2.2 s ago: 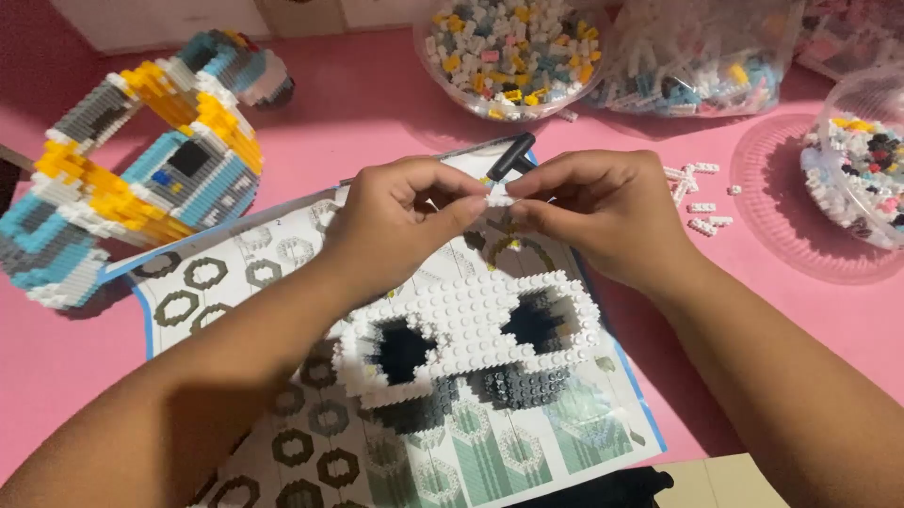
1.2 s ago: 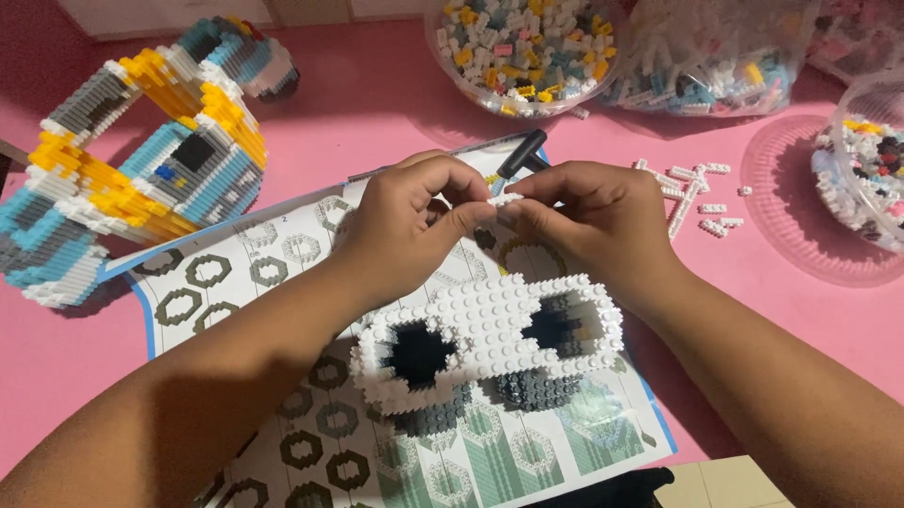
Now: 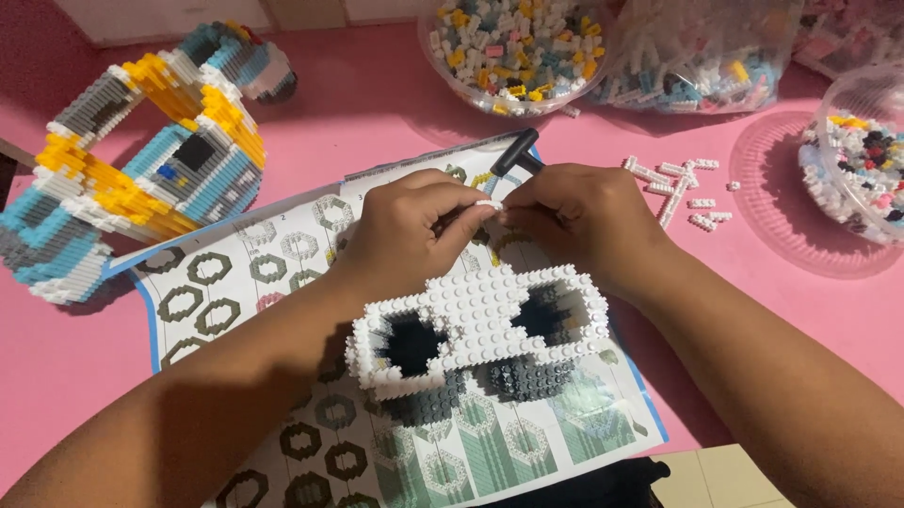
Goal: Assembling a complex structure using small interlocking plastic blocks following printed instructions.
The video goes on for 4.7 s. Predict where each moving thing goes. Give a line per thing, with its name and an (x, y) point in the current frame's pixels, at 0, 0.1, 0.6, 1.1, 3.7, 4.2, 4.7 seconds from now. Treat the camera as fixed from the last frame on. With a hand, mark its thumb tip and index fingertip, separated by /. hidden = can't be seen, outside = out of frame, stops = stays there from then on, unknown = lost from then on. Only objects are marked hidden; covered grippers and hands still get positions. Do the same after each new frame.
white and dark gray block model with two legs: (477, 334) (477, 334) (477, 334) (477, 334) (444, 317) (470, 321) (472, 323)
long white block strip: (489, 206) (491, 205) (507, 196) (672, 85) (538, 212) stops
short white block piece: hidden (476, 216) hidden hidden (443, 215) stops
left hand: (490, 214)/(487, 200) (466, 182)/(463, 190) (485, 197)/(485, 188) (285, 325)/(358, 207) (379, 389)/(405, 349) (414, 374)/(400, 361) (428, 382)/(401, 376)
right hand: (507, 217)/(505, 210) (500, 251)/(492, 235) (492, 217)/(488, 179) (673, 107)/(684, 82) unknown

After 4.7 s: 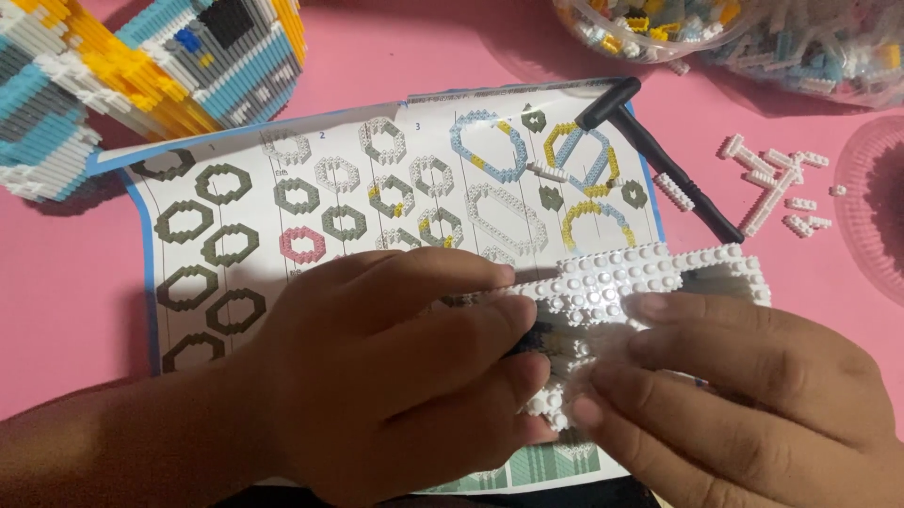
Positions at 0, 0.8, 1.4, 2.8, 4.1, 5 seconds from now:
white and dark gray block model with two legs: (590, 319) (627, 315) (631, 312) (588, 303) (592, 382) (593, 378)
left hand: (550, 397)/(509, 381) (559, 394)/(575, 382) (582, 402)/(598, 407) (489, 367)/(526, 220) (455, 447)/(509, 320) (446, 418)/(335, 422)
right hand: (602, 384)/(581, 382) outside/(809, 196) (858, 258)/(706, 191) (644, 317)/(613, 200) (642, 427)/(580, 318) (582, 258)/(515, 225)

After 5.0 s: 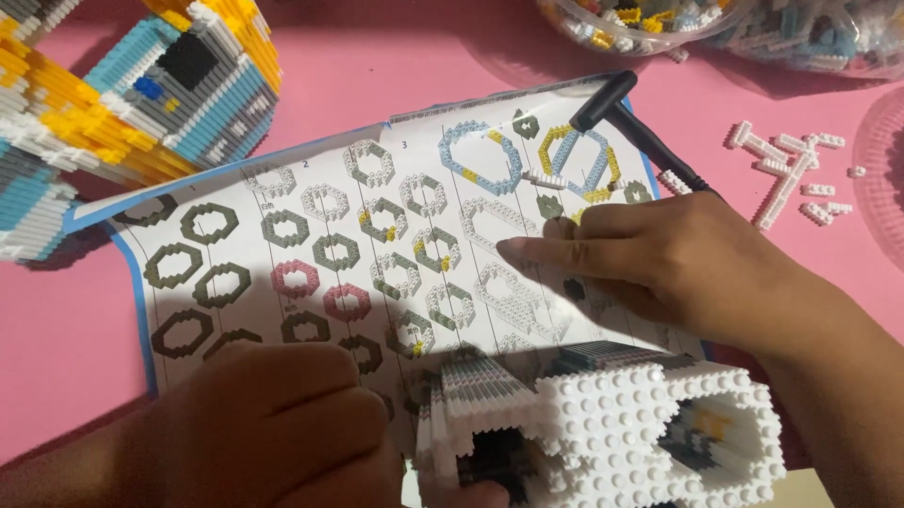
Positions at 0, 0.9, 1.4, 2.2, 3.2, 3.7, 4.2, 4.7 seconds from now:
white and dark gray block model with two legs: (600, 430) (604, 429) (526, 416) (485, 246) (491, 251) stops
long white block strip: (675, 183) (675, 183) (675, 183) (687, 184) (600, 464) (582, 425) (578, 419) (573, 429)
short white block piece: (545, 181) (533, 174) (595, 185) stops
left hand: (449, 468)/(331, 485) (450, 504)/(478, 466) (403, 455)/(420, 413) (422, 355)/(405, 308) (553, 427)/(539, 422) (549, 447)/(515, 409) (542, 428)/(516, 407) (544, 448)/(524, 420)
right hand: (584, 271)/(511, 245) (585, 210)/(551, 176) (813, 57)/(803, 64) (695, 204)/(702, 203) (606, 474)/(609, 436) (607, 441)/(598, 369) (599, 422)/(604, 382) (587, 413)/(600, 397)

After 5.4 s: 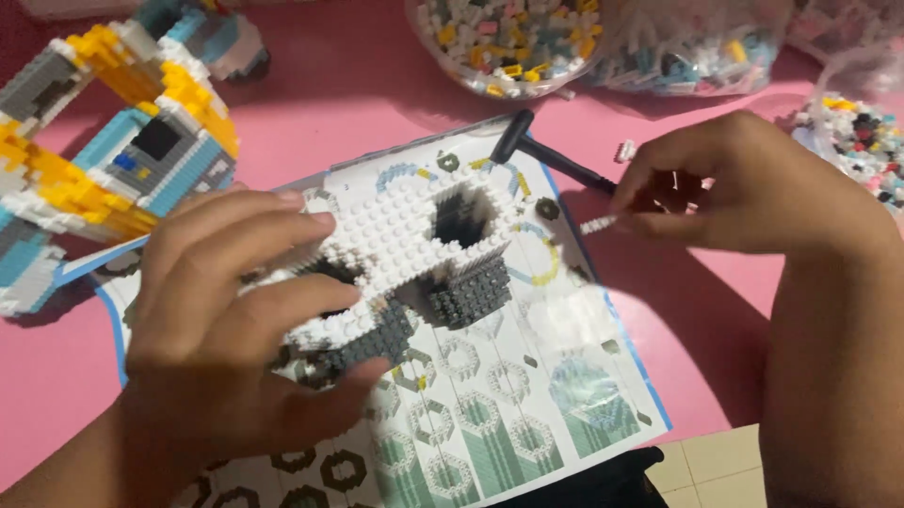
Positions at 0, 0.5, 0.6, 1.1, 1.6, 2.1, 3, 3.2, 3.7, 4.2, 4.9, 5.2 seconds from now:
white and dark gray block model with two legs: (395, 261) (395, 261) (395, 261) (395, 261) (395, 261) (395, 261) (395, 261) (395, 261) (395, 261) (382, 258) (406, 248) (413, 252)
long white block strip: (599, 224) (575, 228) (573, 239) (574, 314) (602, 331) (588, 347) (656, 207) (663, 213) (636, 235) hidden hidden hidden
left hand: (387, 362)/(354, 292) (380, 375)/(350, 311) (378, 365)/(351, 303) (529, 477)/(499, 404) (598, 369)/(615, 326) (575, 385)/(577, 339) (565, 399)/(591, 359) (592, 386)/(585, 356) (526, 336)/(529, 356) (360, 386)/(309, 316) (342, 319)/(324, 304) (336, 318)/(316, 310)
right hand: (627, 228)/(615, 223) (602, 242)/(595, 217) (600, 255)/(594, 222) (612, 344)/(625, 306) (630, 367)/(631, 298) (617, 368)/(624, 319) (677, 221)/(664, 195) (700, 224)/(663, 202) (632, 250)/(649, 230) (477, 287)/(447, 256) (424, 311)/(413, 299) (432, 302)/(437, 313)

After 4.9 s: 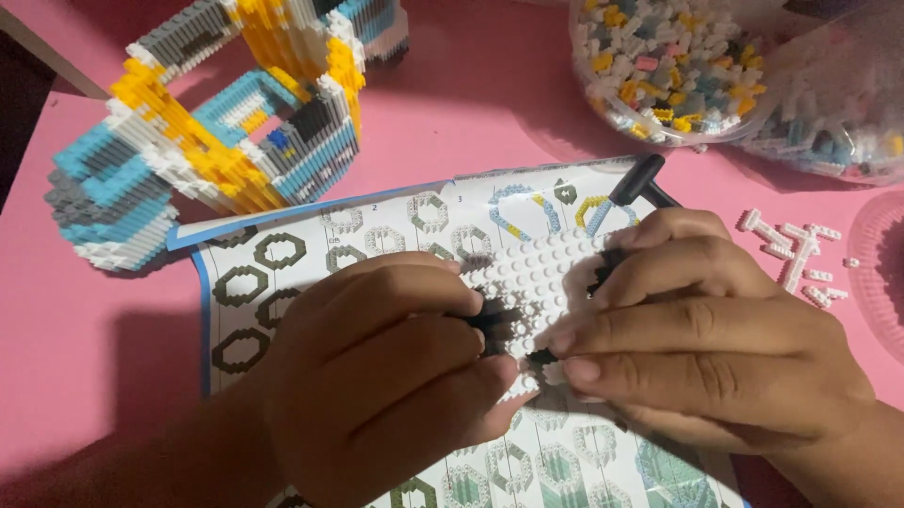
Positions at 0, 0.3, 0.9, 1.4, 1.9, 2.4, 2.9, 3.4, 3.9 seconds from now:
white and dark gray block model with two legs: (534, 294) (535, 296) (535, 295) (534, 295) (534, 291) (553, 294) (537, 301) (537, 304) (531, 299)
small white brick: (699, 147) (699, 147) (699, 147) (699, 147) (699, 147) (700, 145) (701, 144) (666, 210) (586, 363)
left hand: (518, 391)/(495, 367) (514, 390)/(486, 372) (512, 383)/(483, 367) (512, 393)/(520, 364) (522, 401)/(525, 369) (547, 396)/(559, 362) (535, 373)/(539, 361) (542, 388)/(536, 366) (541, 380)/(529, 372)
right hand: (572, 381)/(568, 369) (565, 365)/(575, 382) (603, 367)/(591, 352) (566, 398)/(553, 370) (566, 391)/(557, 361) (791, 157)/(805, 195) (713, 157)/(707, 131) (769, 198)/(763, 179) (603, 394)/(588, 366)

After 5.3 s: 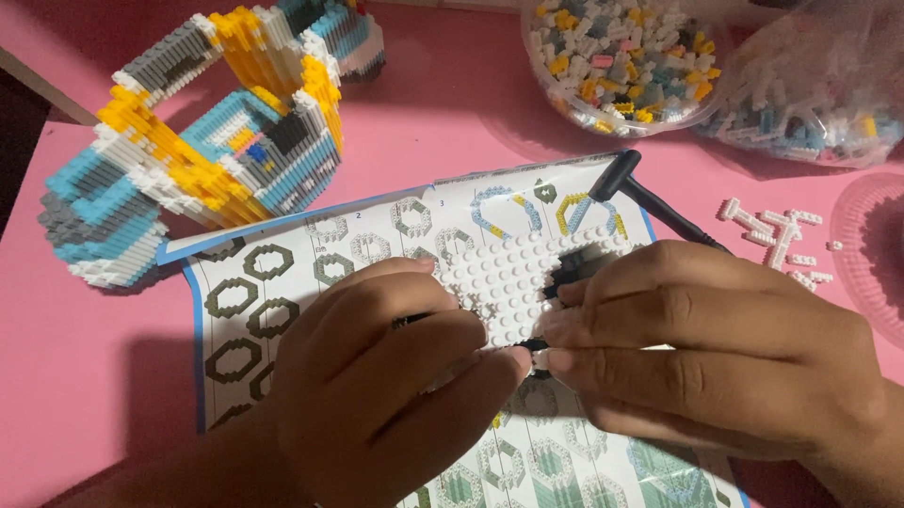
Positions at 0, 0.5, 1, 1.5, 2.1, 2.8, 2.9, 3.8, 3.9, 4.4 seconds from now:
white and dark gray block model with two legs: (506, 294) (507, 292) (508, 289) (508, 289) (507, 288) (515, 296) (513, 291) (486, 303) stops
small white block piece: hidden hidden hidden hidden hidden hidden hidden (642, 340) (583, 419) (606, 497)
left hand: (499, 360)/(498, 356) (499, 353)/(496, 359) (500, 368)/(500, 361) (501, 366)/(497, 357) (498, 367)/(502, 355) (527, 371)/(522, 360) (538, 385)/(542, 347) (555, 439)/(536, 391) (557, 459)/(535, 415) (568, 499)/(561, 479)
right hand: (579, 407)/(554, 364) (581, 408)/(548, 364) (578, 409)/(543, 359) (593, 404)/(544, 358) (582, 397)/(544, 361) (842, 198)/(758, 228) (735, 157)/(714, 159) (756, 261)/(747, 265) (764, 335)/(765, 329) (615, 506)/(624, 475)

